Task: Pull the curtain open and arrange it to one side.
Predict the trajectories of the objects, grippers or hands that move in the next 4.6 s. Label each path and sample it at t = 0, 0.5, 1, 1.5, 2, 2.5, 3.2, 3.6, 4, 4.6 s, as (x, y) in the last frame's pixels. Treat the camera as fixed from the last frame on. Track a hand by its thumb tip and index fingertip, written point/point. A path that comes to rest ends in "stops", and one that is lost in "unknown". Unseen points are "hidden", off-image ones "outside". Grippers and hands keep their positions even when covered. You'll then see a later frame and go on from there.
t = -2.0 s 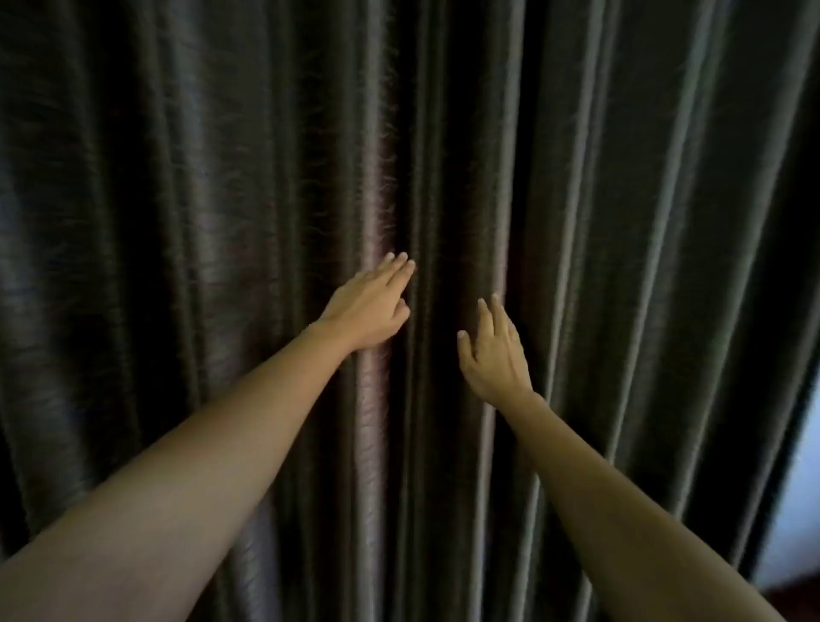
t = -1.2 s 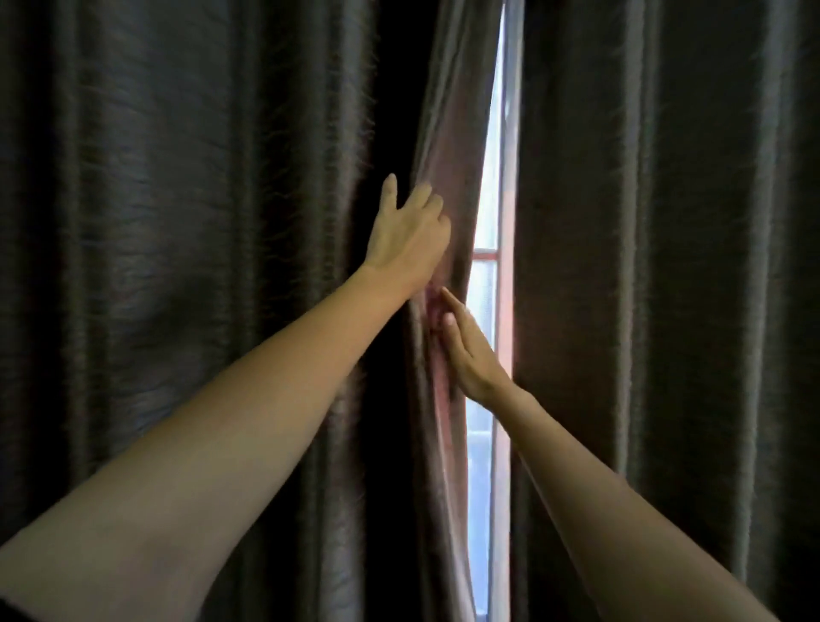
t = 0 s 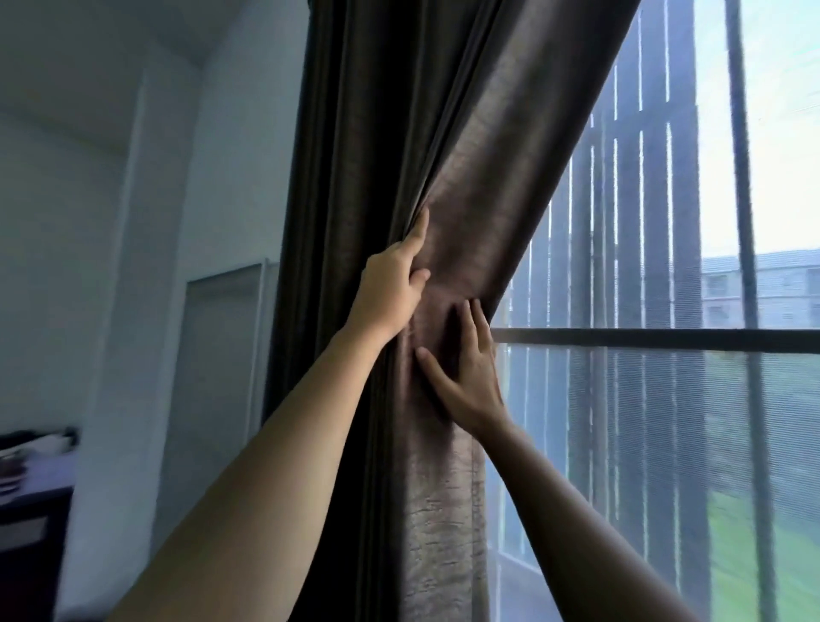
brown curtain panel: (410, 308) (360, 286) (329, 282) (322, 271) (311, 290) (328, 303) (431, 394) hidden hidden hidden
left hand: (426, 267)/(419, 200) (353, 279)/(333, 222) (306, 286)/(267, 258) (297, 306)/(291, 303) (282, 322)/(276, 326) (308, 276)/(264, 249) outside unknown
right hand: (416, 350)/(463, 299) (329, 342)/(378, 297) (289, 338)/(326, 303) (309, 274)/(326, 245) (297, 277)/(315, 246) (346, 282)/(362, 240) outside unknown

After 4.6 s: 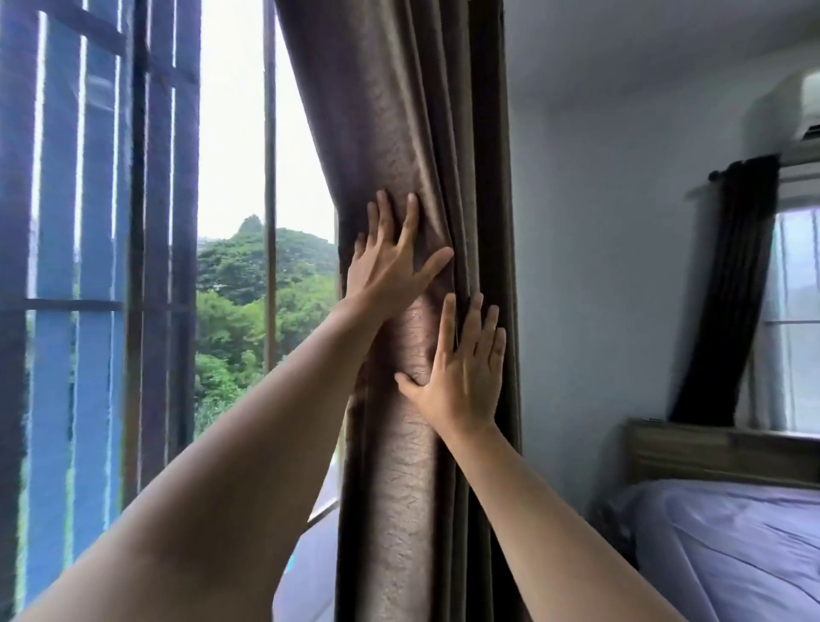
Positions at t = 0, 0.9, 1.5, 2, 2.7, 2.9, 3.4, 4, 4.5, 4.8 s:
brown curtain panel: (429, 301) (482, 313) (500, 312) (515, 315) (547, 314) (543, 318) (558, 346) (540, 400) (563, 397) (555, 412)
left hand: (446, 249)/(409, 190) (510, 275)/(483, 242) (523, 281)/(501, 254) (525, 283)/(497, 261) (522, 257)/(478, 240) (517, 254)/(477, 224) (476, 324)/(466, 311) (491, 437)/(472, 431) (501, 414)/(474, 384) (483, 432)/(465, 404)
right hand: (396, 382)/(457, 300) (480, 346)/(516, 298) (499, 332)/(529, 297) (509, 340)/(545, 303) (534, 279)/(508, 265) (518, 270)/(502, 252) (505, 342)/(497, 314) (518, 422)/(501, 398) (530, 427)/(519, 408) (510, 462)/(494, 432)

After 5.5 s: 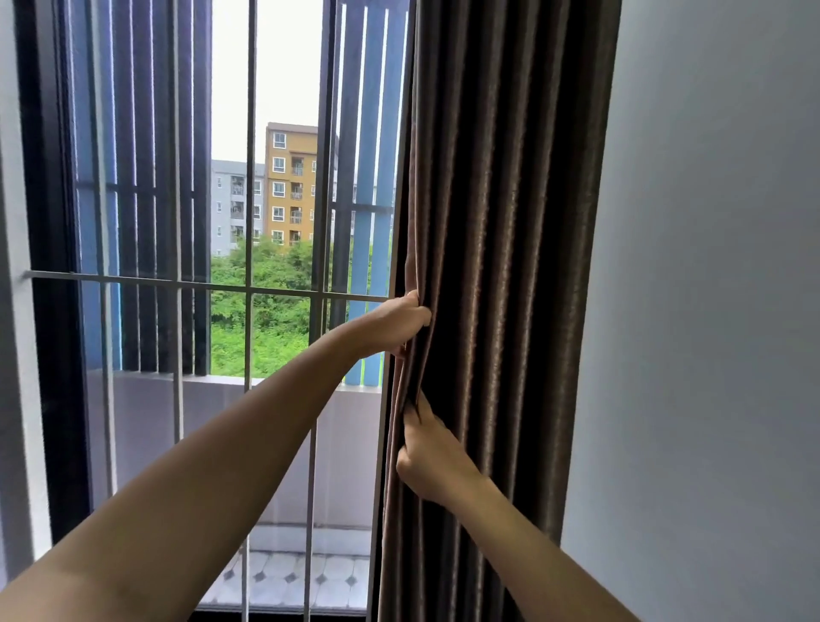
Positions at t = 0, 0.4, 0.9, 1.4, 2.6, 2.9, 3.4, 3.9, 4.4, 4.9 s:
brown curtain panel: (489, 308) (488, 301) (496, 325) (502, 327) (512, 322) (510, 309) (512, 312) (515, 319) (496, 337) (480, 323)
left hand: (429, 316)/(427, 314) (410, 315)/(413, 314) (415, 318)/(408, 327) (453, 328)/(441, 331) (469, 333)/(454, 327) (455, 330)/(456, 322) (458, 328)/(463, 303) (485, 336)/(465, 325) (462, 333)/(458, 317) (471, 330)/(466, 308)
right hand: (403, 445)/(401, 383) (432, 357)/(449, 320) (421, 450)/(418, 388) (420, 436)/(419, 394) (430, 452)/(428, 412) (497, 330)/(502, 296) (457, 451)/(444, 401) (442, 454)/(442, 409) (517, 370)/(509, 334) (472, 462)/(452, 422)

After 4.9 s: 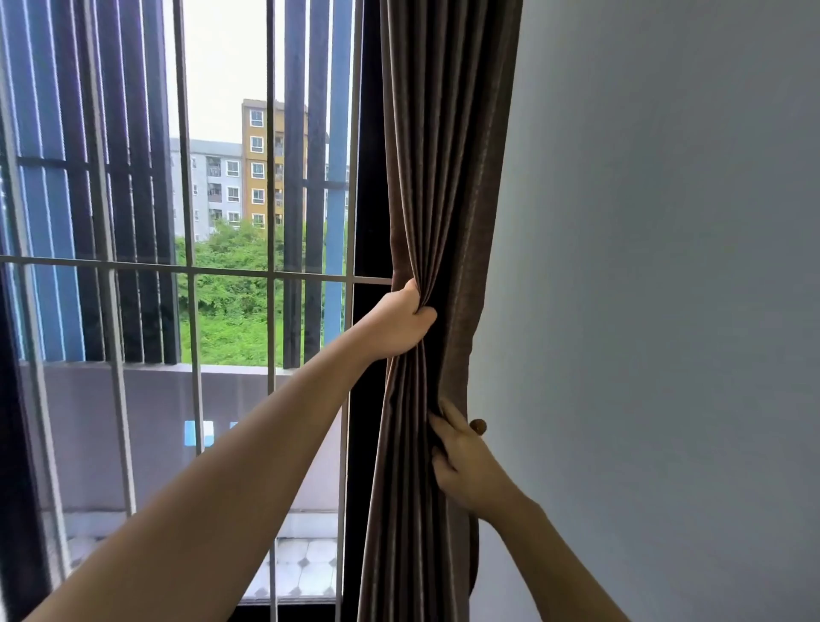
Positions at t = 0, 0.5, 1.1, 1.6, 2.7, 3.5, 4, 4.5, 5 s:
brown curtain panel: (439, 301) (440, 303) (435, 282) (426, 260) (445, 292) (526, 344) (548, 364) (491, 365) (434, 366)
brown fabric curtain tieback: (474, 551) (474, 551) (474, 551) (474, 551) (474, 551) (474, 551) (457, 604) (345, 564) (374, 588)
left hand: (429, 309)/(426, 286) (442, 319)/(430, 294) (411, 336)/(421, 324) (394, 327)/(403, 316) (425, 324)/(435, 326) (438, 424)/(443, 433) (462, 477)/(459, 481) (411, 442)/(386, 450) (411, 441)/(403, 455)
right hand: (432, 450)/(412, 407) (429, 463)/(397, 444) (486, 282)/(455, 288) (471, 282)/(427, 297) (386, 360)/(409, 354) (474, 416)/(489, 408) (514, 416)/(522, 388) (453, 415)/(458, 405) (399, 396)/(415, 377)

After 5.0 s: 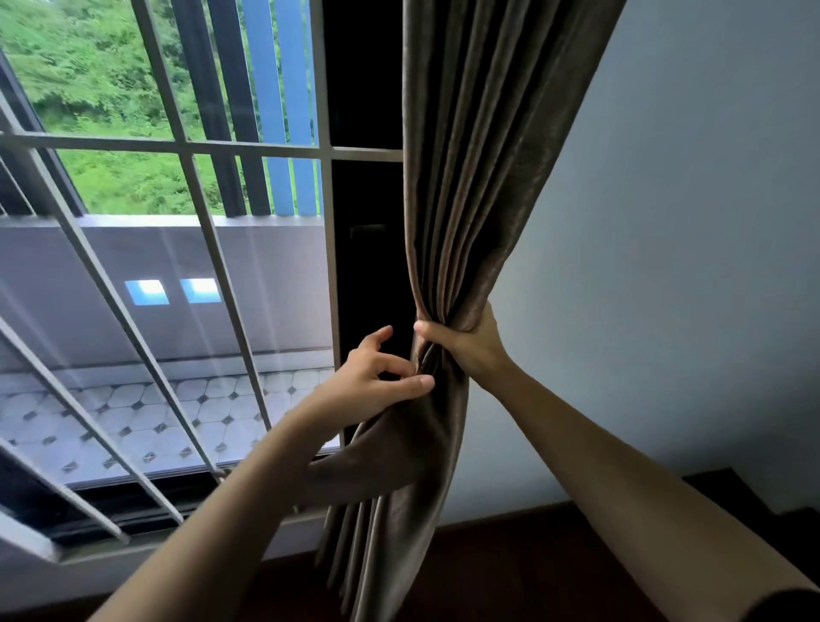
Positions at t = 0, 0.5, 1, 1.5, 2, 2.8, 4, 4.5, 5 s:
brown curtain panel: (455, 282) (456, 268) (448, 264) (448, 270) (452, 277) (464, 286) (452, 281) (458, 280) (446, 301)
brown fabric curtain tieback: (378, 459) (487, 424) (504, 431) (489, 443) (503, 420) (441, 410) (433, 398) (443, 387) (462, 389)
left hand: (435, 388)/(425, 402) (466, 382)/(467, 391) (482, 364)/(419, 330) (479, 342)/(411, 324) (484, 353)/(422, 327) (443, 388)/(458, 333) (425, 379)/(424, 358) (423, 343)/(422, 334) (434, 342)/(411, 333)
right hand: (411, 325)/(427, 294) (419, 288)/(425, 283) (416, 283)/(417, 272) (452, 328)/(435, 286) (491, 341)/(488, 330) (434, 398)/(446, 344) (438, 402)/(450, 342) (452, 386)/(462, 324) (486, 343)/(470, 332)

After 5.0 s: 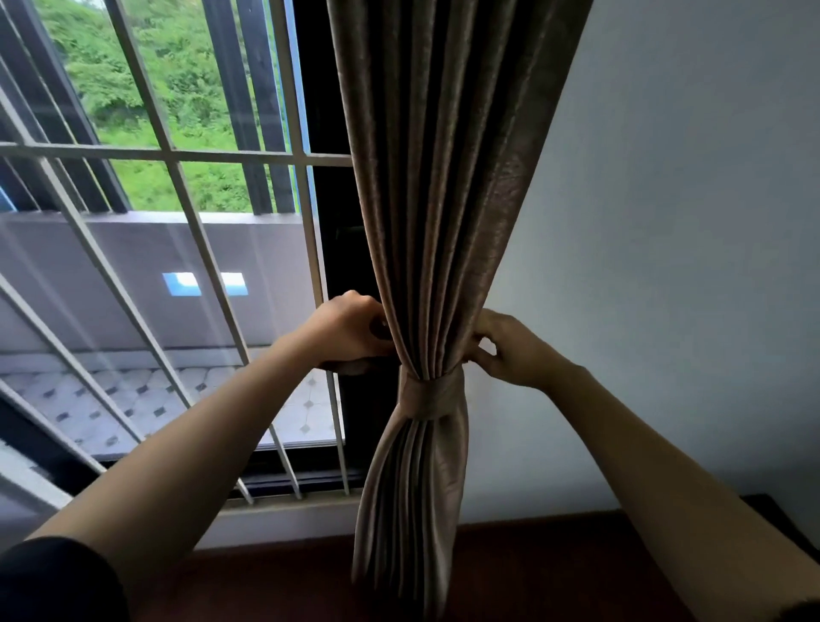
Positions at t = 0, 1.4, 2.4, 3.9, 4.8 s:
brown curtain panel: (433, 301) (433, 301) (415, 310) (416, 302) (421, 310)
brown fabric curtain tieback: (429, 391) (441, 401) (469, 407) (461, 376) (440, 391)
left hand: (406, 344)/(390, 333) (385, 356)/(367, 355) (435, 394)/(433, 412) (439, 380)/(423, 399) (424, 394)/(400, 362)
right hand: (463, 347)/(446, 335) (491, 356)/(476, 331) (469, 410)/(446, 357) (478, 361)/(468, 353) (475, 366)/(483, 351)

